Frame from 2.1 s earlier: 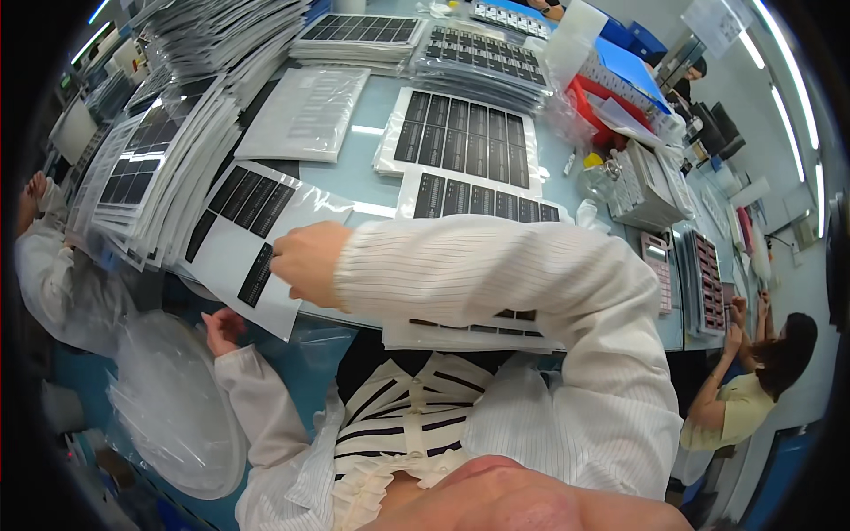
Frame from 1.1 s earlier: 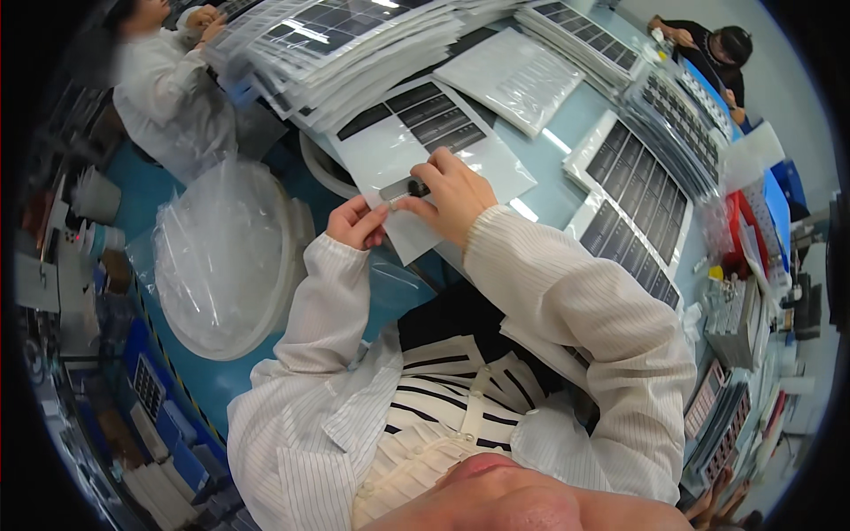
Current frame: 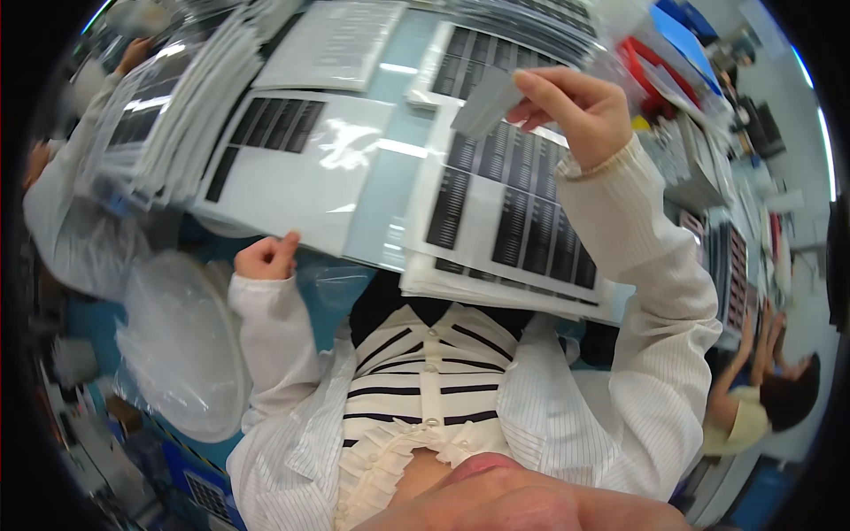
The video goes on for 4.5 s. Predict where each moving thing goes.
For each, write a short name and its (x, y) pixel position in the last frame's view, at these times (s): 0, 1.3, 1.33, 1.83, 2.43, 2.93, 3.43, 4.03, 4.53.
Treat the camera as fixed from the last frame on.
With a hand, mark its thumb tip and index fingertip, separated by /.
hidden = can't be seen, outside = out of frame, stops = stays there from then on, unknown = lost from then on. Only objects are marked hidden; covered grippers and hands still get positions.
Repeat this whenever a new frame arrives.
black printed label: (486, 104) (489, 206) (488, 207) (481, 216) (515, 216) (495, 99) (473, 79) stops
white sheet of black labels: (515, 192) (516, 187) (516, 188) (518, 189) (550, 201) (533, 97) (509, 73) stops
left hand: (293, 233)/(285, 265) (407, 212)/(404, 204) (407, 212)/(403, 203) (414, 220)/(406, 207) (440, 202)/(427, 199) (425, 76)/(413, 83) (415, 74)/(405, 71) (446, 171)/(453, 116) (453, 170)/(459, 112)
right hand: (530, 81)/(517, 78) (492, 252)/(494, 239) (492, 253)/(494, 240) (521, 265)/(528, 237) (620, 242)/(622, 248) (621, 127)/(623, 133) (572, 102)/(575, 107) (582, 107)/(591, 96) (471, 123)/(459, 110)

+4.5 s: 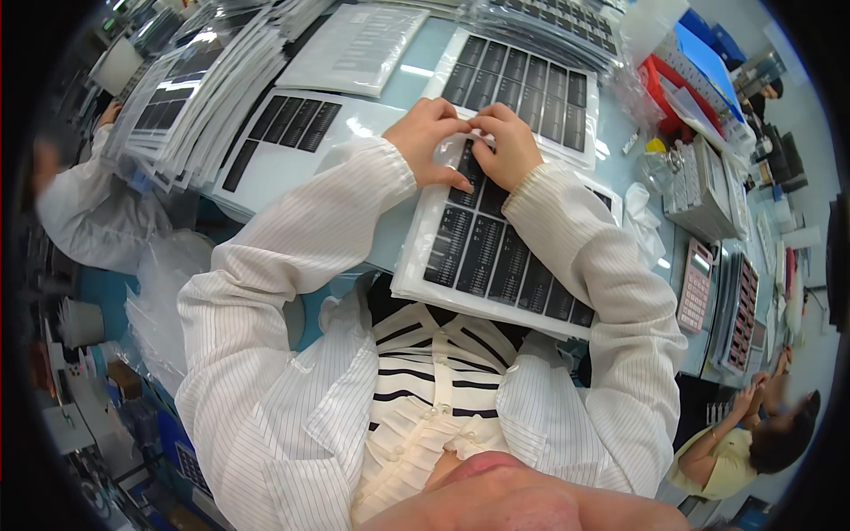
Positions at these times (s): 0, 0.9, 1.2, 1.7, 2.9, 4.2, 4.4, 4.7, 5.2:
clear plastic film: (505, 228) (505, 228) (505, 228) (505, 229) (511, 244) (610, 366) (640, 377) (686, 348) (732, 315)
black printed label: (583, 312) hidden hidden hidden hidden (568, 269) (602, 298) (625, 316) (679, 363)
left hand: (459, 186)/(469, 130) (464, 188)/(454, 143) (467, 189)/(459, 147) (467, 162)/(457, 146) (459, 144)/(447, 149) (455, 138)/(436, 143) (455, 138)/(433, 143) (454, 129)/(427, 136) (515, 301)/(520, 291)
right hand: (480, 141)/(470, 128) (488, 142)/(473, 128) (485, 147)/(471, 130) (488, 146)/(482, 138) (560, 295)/(561, 298) (671, 428)/(674, 422) (681, 420)/(684, 415) (729, 405)/(736, 390) (796, 348)/(810, 322)

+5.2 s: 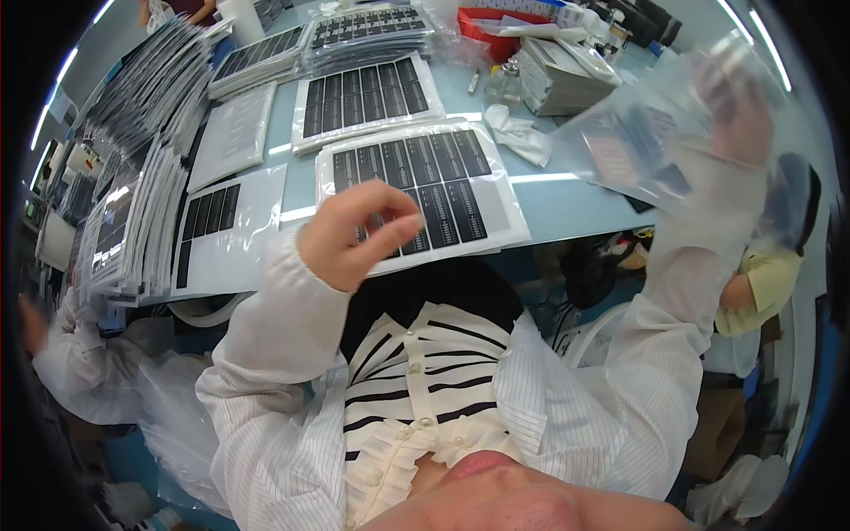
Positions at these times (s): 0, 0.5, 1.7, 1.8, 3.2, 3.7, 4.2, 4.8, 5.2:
clear plastic film: (651, 126) (369, 91) (581, 36) (575, 39) (685, 251) (682, 254) (604, 173) (127, 275) (167, 384)
black printed label: (639, 202) (440, 147) (440, 228) (440, 227) (481, 237) (479, 236) (512, 260) stops
left hand: (406, 223)/(411, 217) (461, 221)/(410, 142) (407, 249)/(426, 212) (407, 239)/(427, 201) (459, 212)/(495, 207) (463, 206)/(491, 203) (497, 177)/(495, 138) (109, 336)/(94, 332) (172, 392)/(157, 397)
right hand: (719, 84)/(714, 57) outside outside (606, 9)/outside (749, 202)/(741, 186) (743, 200)/(742, 188) (709, 125)/(692, 93) (575, 157)/(589, 117) (549, 123)/(553, 97)

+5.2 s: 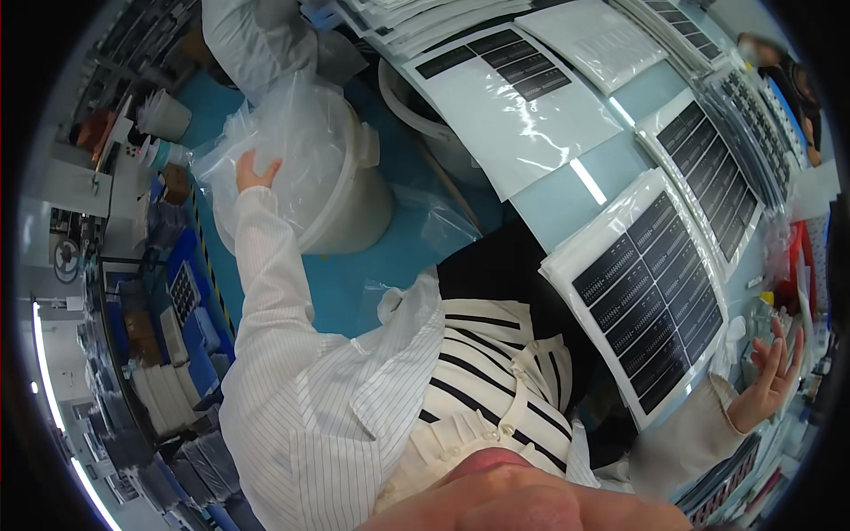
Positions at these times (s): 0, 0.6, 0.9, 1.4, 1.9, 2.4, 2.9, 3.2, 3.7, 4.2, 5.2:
white sheet of black labels: (648, 295) (648, 295) (653, 302) (656, 308) (664, 311) (744, 252) (726, 259) (718, 257) (720, 259) stops
black printed label: (663, 382) (663, 382) (657, 388) (658, 389) (660, 397) (739, 340) (729, 346) (722, 355) stops
left hand: (270, 157)/(250, 148) (594, 169)/(575, 159) (638, 227)/(605, 206) (636, 216)/(614, 205) (644, 228)/(621, 216) (687, 154)/(673, 150) (681, 165)/(663, 158) stops
right hand: (781, 346)/(795, 328) (705, 382)/(712, 368) (685, 386)/(697, 371) (690, 377)/(711, 359) (706, 374)/(699, 382) (778, 352)/(770, 355) (766, 368)/(760, 366) (763, 373)/(757, 371) stops

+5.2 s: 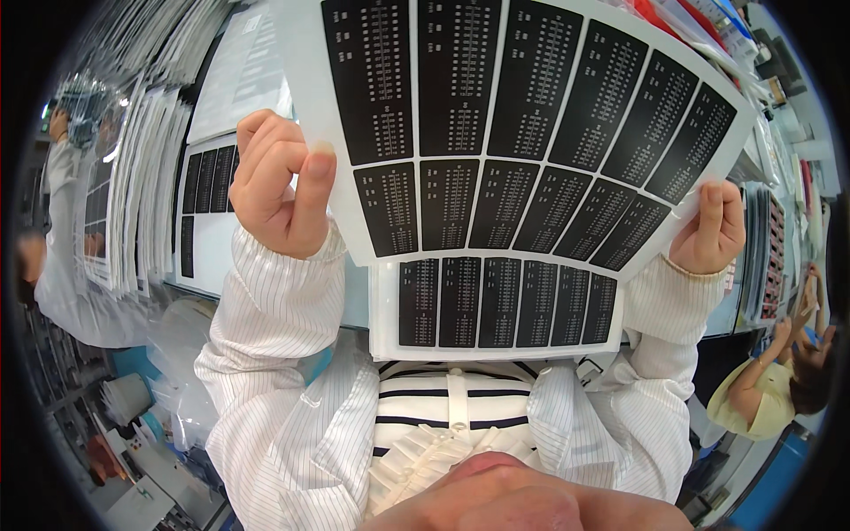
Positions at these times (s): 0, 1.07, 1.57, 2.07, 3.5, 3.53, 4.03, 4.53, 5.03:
white sheet of black labels: (513, 161) (514, 164) (514, 168) (514, 172) (543, 182) stops
black printed label: (631, 234) (633, 235) (634, 239) (634, 241) (639, 247) (639, 247) (638, 248) (643, 248) (645, 251)
right hand: (714, 189)/(702, 185) (715, 189)/(702, 183) (712, 192)/(700, 187) (712, 195)/(699, 193) (709, 201)/(696, 200) (709, 201)/(696, 200) (708, 203)/(694, 202) (707, 202)/(693, 199) (701, 203)/(689, 200)

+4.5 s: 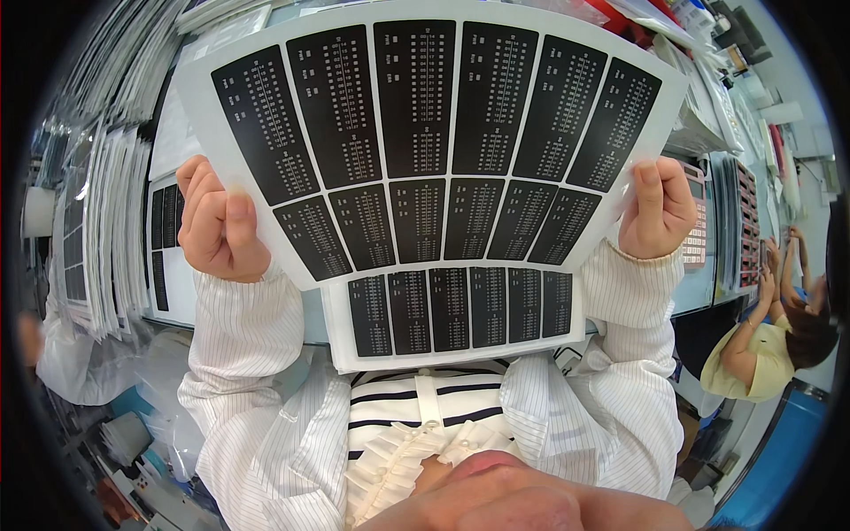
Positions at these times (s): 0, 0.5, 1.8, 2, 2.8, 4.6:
white sheet of black labels: (448, 178) (451, 179) (442, 180) (442, 178) (434, 179) (430, 183)
left hand: (240, 187)/(240, 212) (244, 192)/(244, 215) (237, 193)/(239, 215) (236, 192)/(238, 215) (228, 194)/(233, 214) (216, 200)/(232, 213)
right hand: (646, 170)/(631, 169) (639, 172)/(627, 171) (633, 173)/(621, 176) (633, 175)/(623, 176) (622, 166)/(612, 168) (617, 171)/(609, 168)

